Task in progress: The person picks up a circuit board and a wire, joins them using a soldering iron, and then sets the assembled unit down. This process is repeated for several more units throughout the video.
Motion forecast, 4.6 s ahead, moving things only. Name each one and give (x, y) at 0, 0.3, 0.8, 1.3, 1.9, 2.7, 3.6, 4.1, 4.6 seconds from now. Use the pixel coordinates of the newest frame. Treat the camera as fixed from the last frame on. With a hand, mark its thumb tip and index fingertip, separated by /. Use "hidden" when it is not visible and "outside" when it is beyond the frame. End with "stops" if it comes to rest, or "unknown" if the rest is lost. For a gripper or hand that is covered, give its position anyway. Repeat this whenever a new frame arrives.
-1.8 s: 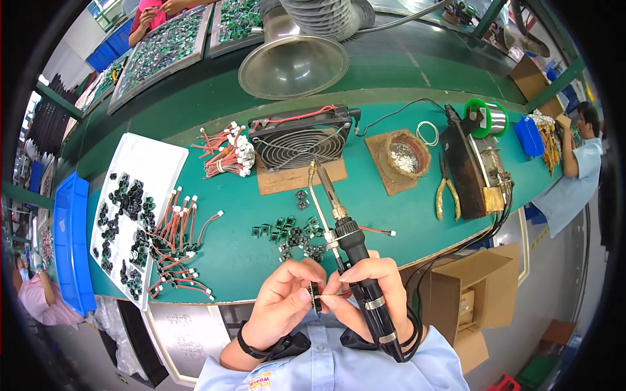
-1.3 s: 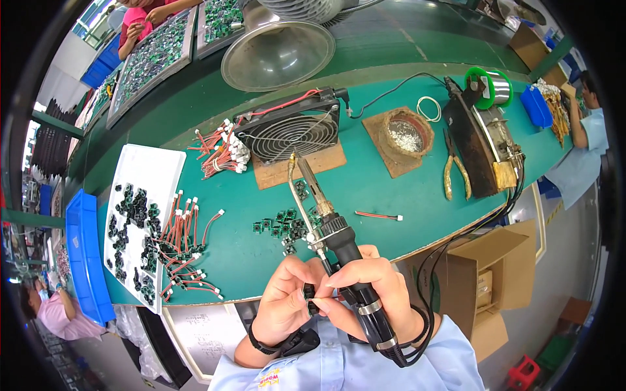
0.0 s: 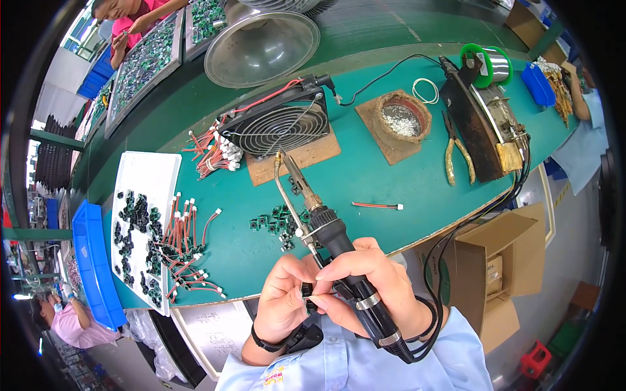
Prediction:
black soldering iron: (335, 239) (334, 239) (335, 239) (348, 236) (402, 210) (372, 297) (372, 298) (409, 258) (439, 219)
small green circuit board: (308, 296) (309, 296) (312, 296) (321, 287) (306, 277) (293, 258) (294, 260) (291, 259) (274, 256)
red-black wire with white connector: hidden hidden hidden hidden (343, 257) (311, 230) (312, 233) (310, 232) (288, 230)
left hand: (296, 285)/(304, 272) (297, 289)/(303, 276) (301, 293)/(304, 281) (312, 290)/(311, 274) (300, 277)/(293, 271) (292, 261)/(280, 256) (295, 263)/(282, 258) (293, 264)/(280, 260) (271, 260)/(262, 257)
right hand: (317, 297)/(329, 272) (317, 299)/(328, 274) (322, 298)/(331, 275) (328, 293)/(333, 269) (359, 261)/(386, 226) (367, 332)/(375, 300) (368, 331)/(375, 299) unknown

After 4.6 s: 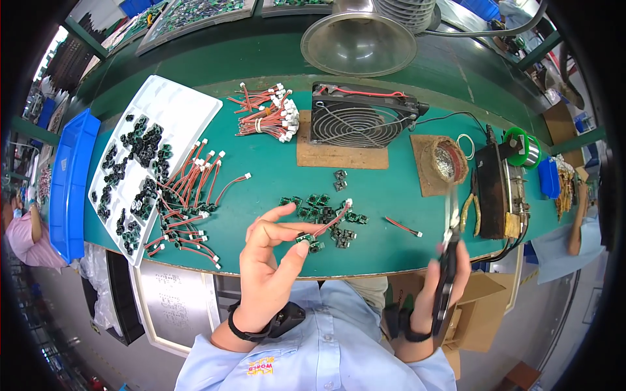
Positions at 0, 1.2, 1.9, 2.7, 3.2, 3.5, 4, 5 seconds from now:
black soldering iron: (449, 254) (381, 299) (381, 302) (395, 299) (448, 237) (412, 223) (438, 231) (379, 255)
small green circuit board: (310, 241) (324, 245) (324, 245) (325, 244) (317, 255) (300, 245) (287, 238) hidden
red-black wire with white connector: (335, 221) (350, 225) (349, 224) (349, 223) (353, 242) (331, 228) (311, 224) (310, 234)
red-black wire with white connector: (402, 227) (402, 227) (402, 227) (402, 227) (402, 227) (392, 222) (406, 240) (348, 280)
left hand: (305, 244)/(296, 239) (322, 250)/(314, 243) unknown
right hand: (435, 262)/(458, 243) (369, 328)/(387, 303) (368, 328)/(387, 305) (385, 323)/(407, 296) (426, 236)/(439, 226) (398, 228)/(405, 222) (404, 242)/(423, 235) (349, 281)/(373, 268)

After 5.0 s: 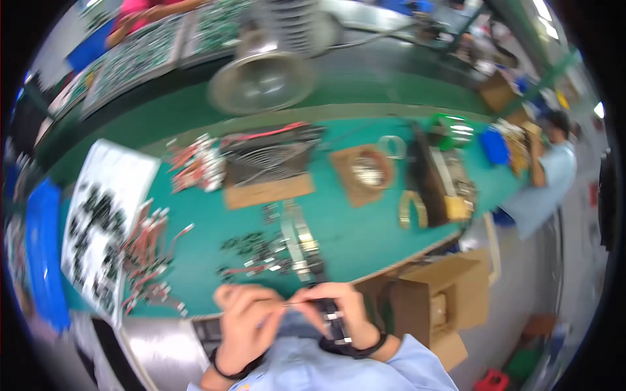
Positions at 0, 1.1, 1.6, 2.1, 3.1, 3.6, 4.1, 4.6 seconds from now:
black soldering iron: (317, 276) (341, 257) (330, 253) (318, 260) (308, 267) (306, 268) (307, 267) (312, 263)
small green circuit board: hidden (247, 286) (271, 293) (275, 296) (275, 299) (274, 301) (275, 300) (279, 298)
red-black wire with white connector: (249, 270) (278, 283) (292, 287) (289, 287) (286, 297) (285, 298) (285, 298) (292, 297)
left hand: (276, 309)/(273, 306) (246, 290)/(239, 272) (267, 295)/(264, 278) (262, 295)/(273, 277) (264, 301)/(276, 281) (265, 304)/(274, 284) (266, 304)/(273, 283) (276, 306)/(273, 283)
right hand: (297, 305)/(312, 289) (308, 289)/(333, 274) (305, 301)/(325, 277) (292, 308)/(310, 286) (288, 314)/(303, 295) (288, 315)/(303, 295) (289, 313)/(304, 292) (292, 315)/(301, 291)

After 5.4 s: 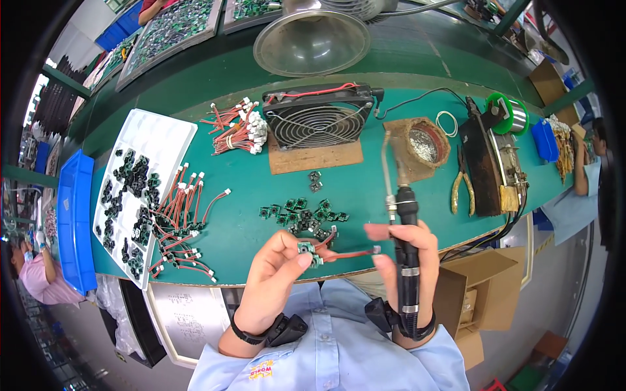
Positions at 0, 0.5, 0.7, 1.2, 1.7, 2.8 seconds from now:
black soldering iron: (408, 223) (372, 288) (366, 289) (366, 288) (367, 288) (397, 285)
small green circuit board: (310, 254) (298, 229) (296, 232) (298, 234) (299, 235) (293, 237)
red-black wire with white connector: (326, 240) (306, 213) (305, 214) (308, 215) (308, 216) (302, 216)
red-black wire with white connector: (352, 254) (329, 218) stops
left hand: (309, 256)/(299, 254) (300, 235)/(289, 238) (299, 238)/(290, 239) (300, 239)/(290, 242) (301, 241)/(292, 243) (294, 243)/(283, 245)
right hand: (364, 265)/(394, 230) (363, 313)/(377, 281) (360, 317)/(370, 286) (362, 318)/(371, 286) (364, 318)/(372, 288) (388, 310)/(405, 277)

